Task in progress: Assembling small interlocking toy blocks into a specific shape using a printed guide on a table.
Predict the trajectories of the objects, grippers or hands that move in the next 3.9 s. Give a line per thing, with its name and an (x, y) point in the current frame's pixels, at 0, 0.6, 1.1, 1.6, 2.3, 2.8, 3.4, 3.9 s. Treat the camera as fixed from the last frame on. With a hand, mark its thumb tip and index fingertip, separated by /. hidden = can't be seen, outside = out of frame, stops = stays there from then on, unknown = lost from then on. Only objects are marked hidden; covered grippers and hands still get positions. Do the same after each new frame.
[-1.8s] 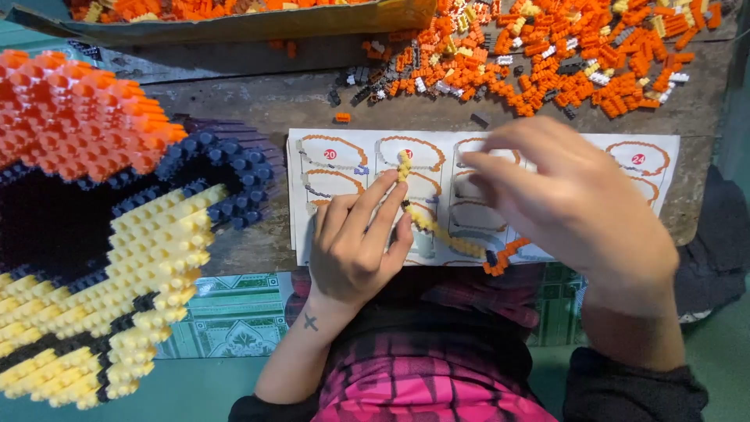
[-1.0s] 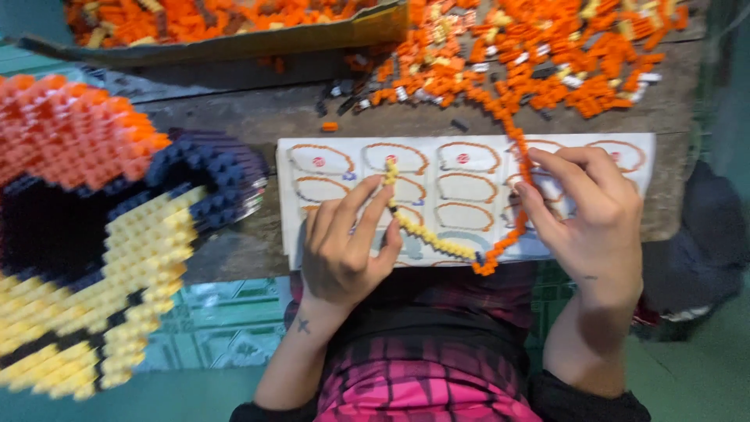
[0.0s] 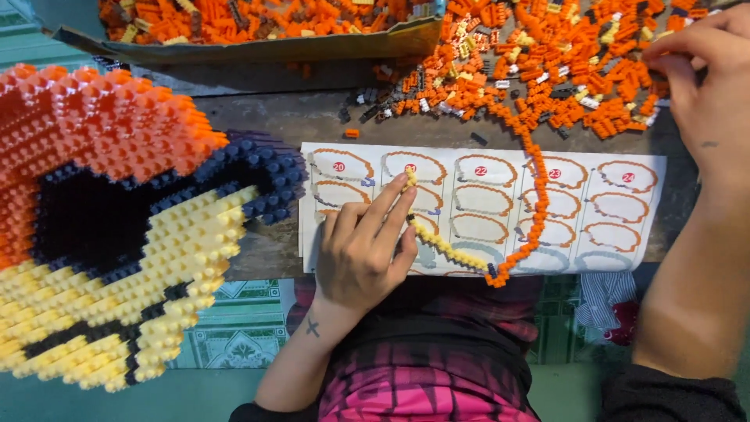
curved orange and yellow block chain: (523, 252) (523, 252) (523, 252) (523, 252) (513, 258) (512, 257) stops
small pale yellow block: hidden (644, 59) (651, 64) (470, 175) (413, 168) (408, 169) (407, 170) hidden
left hand: (404, 225)/(410, 184) (404, 225)/(410, 185) (404, 223)/(409, 185) (404, 226)/(410, 187) (404, 228)/(407, 187) (406, 226)/(407, 187) (405, 228)/(406, 189) (403, 232)/(399, 198)
right hand: (664, 53)/(658, 56) (665, 55)/(655, 51) (663, 70)/(663, 49) (495, 208)/(474, 180) (421, 181)/(419, 168) stops

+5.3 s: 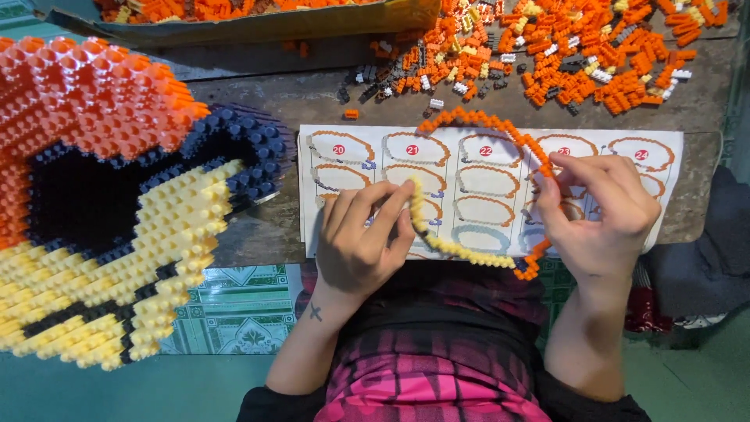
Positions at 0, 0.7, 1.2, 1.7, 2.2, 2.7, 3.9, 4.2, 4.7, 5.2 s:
curved orange and yellow block chain: (539, 249) (533, 252) (511, 258) (484, 267) (490, 266) (488, 271) (486, 264) stops
small pale yellow block: (416, 182) (406, 181) (398, 169) (399, 164) (404, 161) stops
left hand: (399, 210)/(407, 179) (414, 216)/(411, 182) (392, 206)/(399, 180) (389, 202)/(394, 176) (400, 201)/(400, 172) (395, 198)/(395, 171) (385, 200)/(394, 165) (384, 200)/(393, 164) (384, 200)/(393, 170) (386, 201)/(395, 173)
right hand: (548, 183)/(557, 157) (535, 188)/(540, 156) (523, 204)/(525, 183) (495, 226)/(502, 204) (485, 209)/(498, 191) (487, 208)/(494, 180) (633, 76)/(617, 63) (622, 81)/(615, 64) (623, 75)/(630, 48) (620, 71)/(632, 50)

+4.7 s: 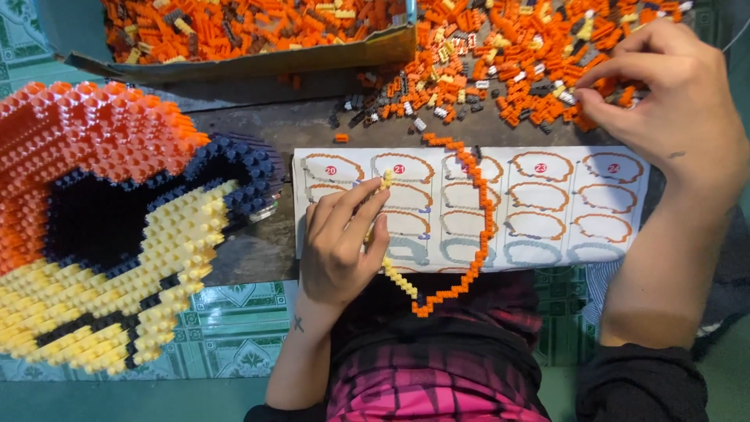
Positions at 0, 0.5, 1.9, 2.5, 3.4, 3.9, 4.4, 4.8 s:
small pale yellow block: hidden hidden (592, 83) (396, 181) hidden hidden (391, 185) (390, 185)
right hand: (592, 98)/(596, 75) (590, 95)/(598, 76) (609, 90)/(607, 70) (412, 196)/(408, 185) (396, 190)/(397, 186) (399, 193)/(399, 186) stops

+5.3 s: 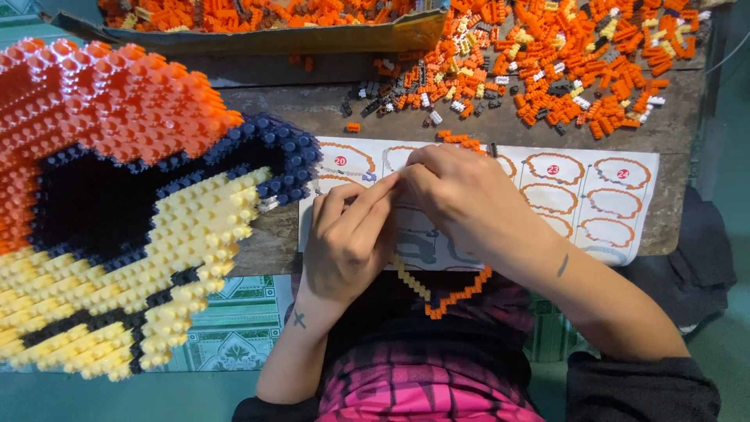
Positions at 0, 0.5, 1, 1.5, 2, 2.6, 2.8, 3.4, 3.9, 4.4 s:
left hand: (394, 199)/(402, 186) (393, 202)/(404, 184) (392, 197)/(404, 183) (393, 216)/(399, 185) (386, 210)/(398, 181) (388, 210)/(397, 180) (386, 210)/(398, 181) (385, 210)/(397, 180) (389, 212)/(398, 179) (393, 201)/(401, 187)
right hand: (411, 178)/(413, 177) (415, 187)/(420, 175) (416, 180)/(414, 174) (402, 201)/(420, 186) (420, 182)/(418, 169) (415, 189)/(415, 177) (414, 187)/(416, 177) (417, 186)/(415, 175) stops

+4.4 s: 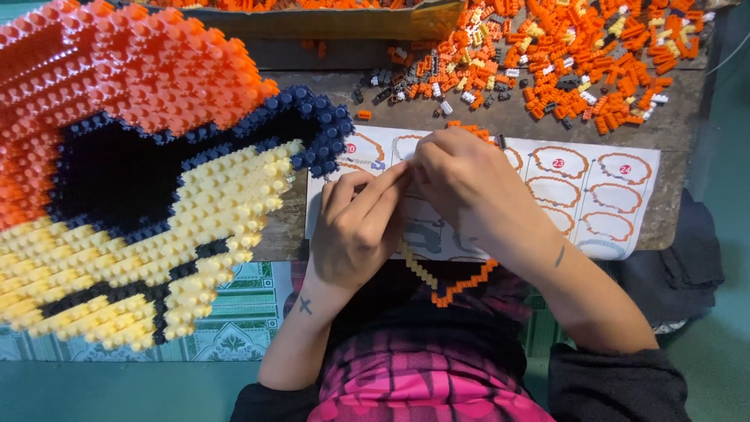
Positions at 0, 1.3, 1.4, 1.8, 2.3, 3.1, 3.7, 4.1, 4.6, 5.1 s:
left hand: (402, 189)/(410, 176) (403, 196)/(415, 171) (404, 195)/(414, 172) (405, 196)/(415, 171) (406, 196)/(415, 172) (404, 197)/(415, 173) (402, 195)/(413, 173) (397, 205)/(406, 176) (398, 209)/(403, 183) (395, 201)/(406, 170)
right hand: (423, 170)/(428, 168) (417, 171)/(424, 168) (416, 171)/(423, 168) (417, 171)/(419, 166) (417, 171)/(420, 169) (417, 171)/(423, 166) (413, 170)/(423, 166) (417, 185)/(422, 171) (397, 194)/(402, 184) (439, 181)/(438, 168)

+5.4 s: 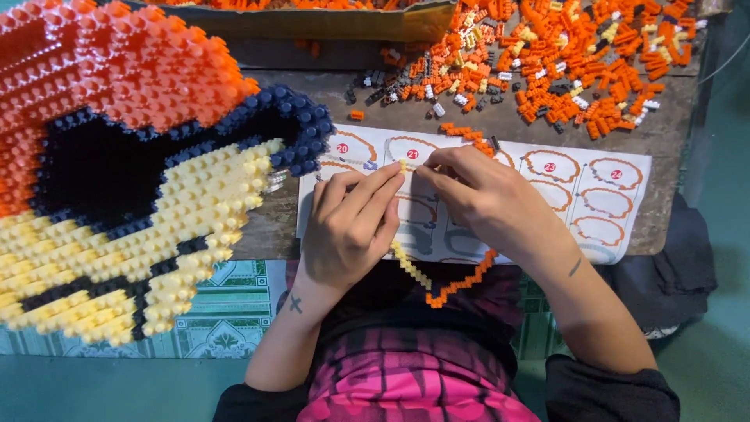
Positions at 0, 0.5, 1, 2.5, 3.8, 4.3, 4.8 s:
curved orange and yellow block chain: (483, 267) (483, 265) (482, 265) (483, 266) (482, 269) (501, 259) (501, 259)
right hand: (433, 179)/(428, 175) (425, 178)/(423, 172) (412, 176)/(416, 171) (410, 175)/(415, 169) (400, 179)/(406, 170) unknown

